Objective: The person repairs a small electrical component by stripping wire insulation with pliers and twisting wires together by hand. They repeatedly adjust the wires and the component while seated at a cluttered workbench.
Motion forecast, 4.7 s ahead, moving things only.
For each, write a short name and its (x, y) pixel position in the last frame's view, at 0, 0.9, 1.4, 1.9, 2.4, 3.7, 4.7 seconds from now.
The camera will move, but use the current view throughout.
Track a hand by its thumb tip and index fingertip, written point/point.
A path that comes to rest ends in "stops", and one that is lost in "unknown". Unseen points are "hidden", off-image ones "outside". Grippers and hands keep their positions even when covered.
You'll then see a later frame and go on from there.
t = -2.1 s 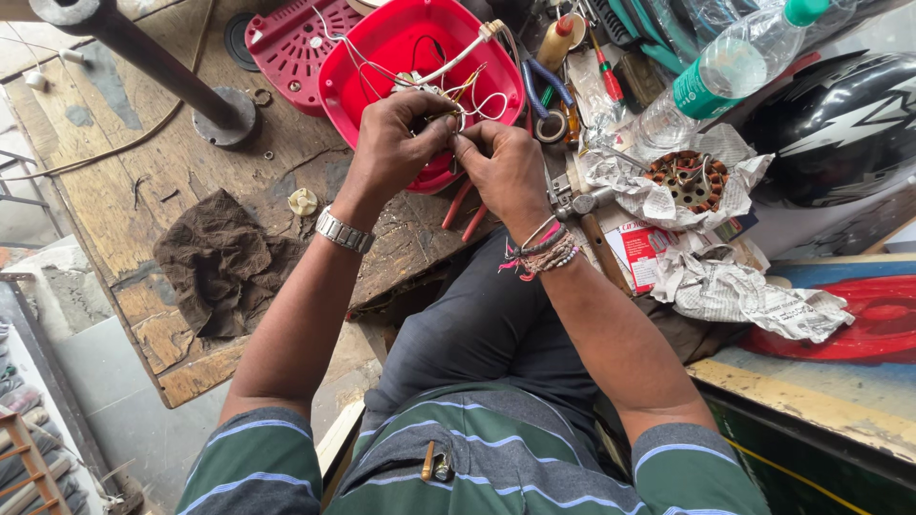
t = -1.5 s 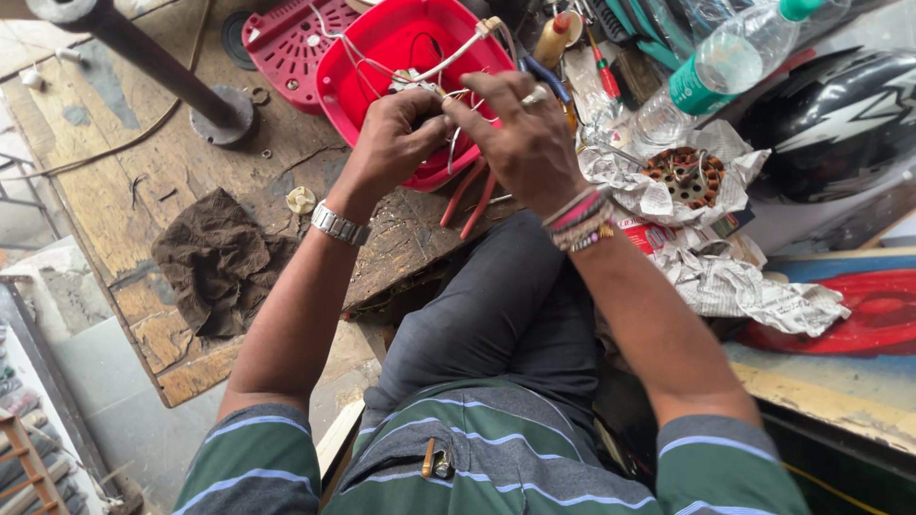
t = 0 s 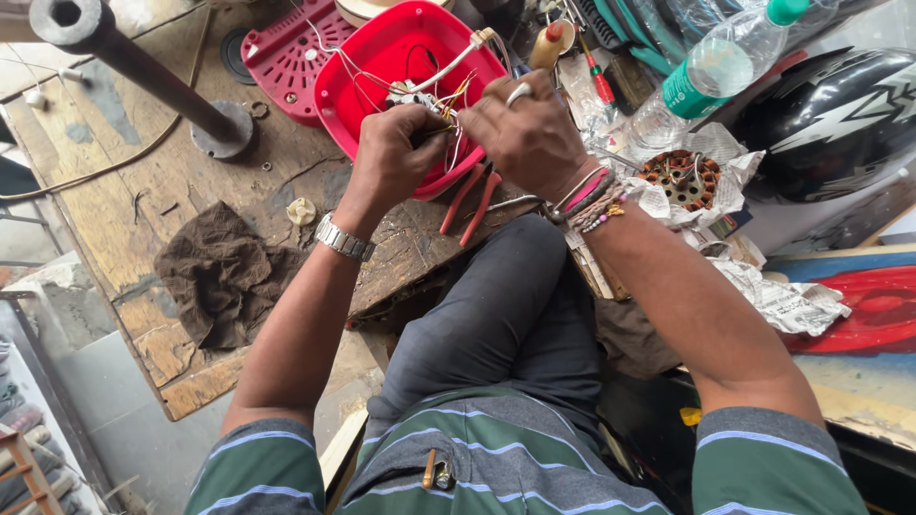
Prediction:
right hand: (477, 120)/(469, 106) (471, 137)/(469, 119) (472, 132)/(477, 115) (469, 137)/(473, 114) (475, 134)/(478, 122) (472, 130)/(475, 123) (471, 140)/(462, 119)

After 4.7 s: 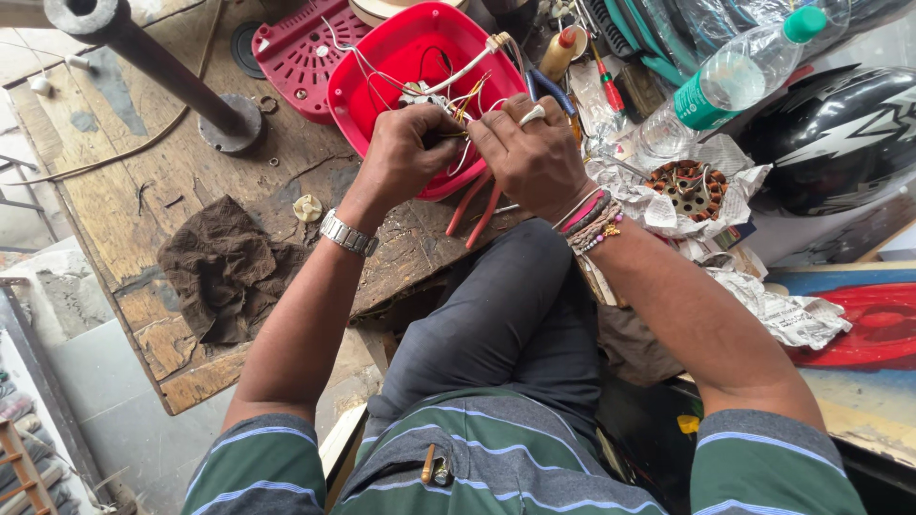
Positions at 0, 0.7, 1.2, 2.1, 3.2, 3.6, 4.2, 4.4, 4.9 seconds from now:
red plastic mixer housing with motor: (426, 86) (426, 86) (426, 86) (426, 86) (433, 118) (442, 113) stops
bundle of white and yellow motor wires: (461, 119) (464, 117) (461, 117) (445, 127) (437, 142) (440, 143) (438, 139) (436, 138) (427, 145)
left hand: (456, 140)/(459, 131) (460, 138)/(458, 125) (462, 145)/(461, 137) (349, 113)/(331, 112) (317, 92)/(334, 111) (332, 97)/(328, 100) (373, 37)/(378, 26) (368, 46)/(374, 36) (392, 67)/(396, 50)
right hand: (482, 142)/(475, 120) (486, 130)/(483, 112) (473, 137)/(479, 133) (452, 240)/(456, 223) (450, 238)/(451, 232) (448, 237)/(450, 232) (450, 239)/(451, 231) (463, 195)/(460, 185) (405, 53)/(407, 36)

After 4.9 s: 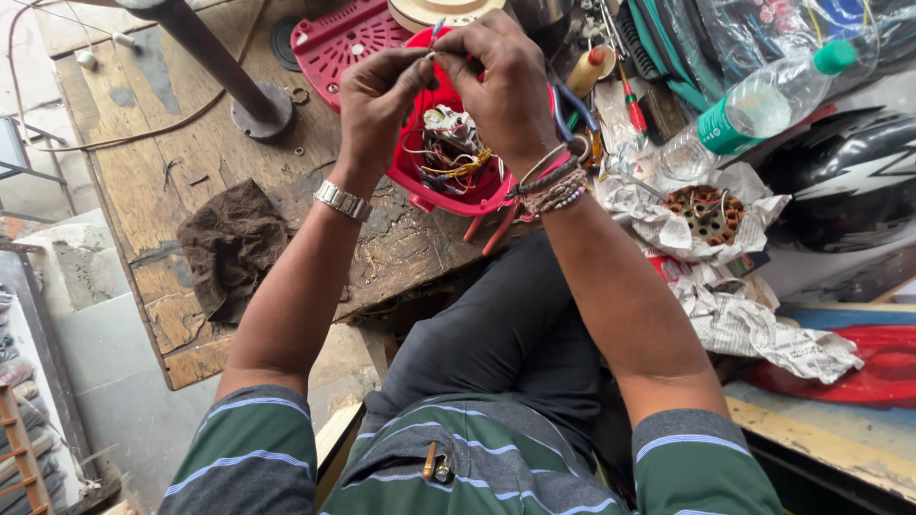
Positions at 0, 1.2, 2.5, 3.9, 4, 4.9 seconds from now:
bundle of white and yellow motor wires: (449, 146) (475, 161) stops
left hand: (424, 70)/(430, 54) (487, 261)/(499, 245) (500, 233)/(506, 213) (502, 236)/(504, 220) (501, 237)/(504, 221) (504, 230)/(503, 217)
right hand: (439, 57)/(443, 42) (517, 259)/(524, 245) (533, 230)/(525, 211) (521, 234)/(525, 214) (520, 235)/(524, 213) (520, 225)/(529, 215)

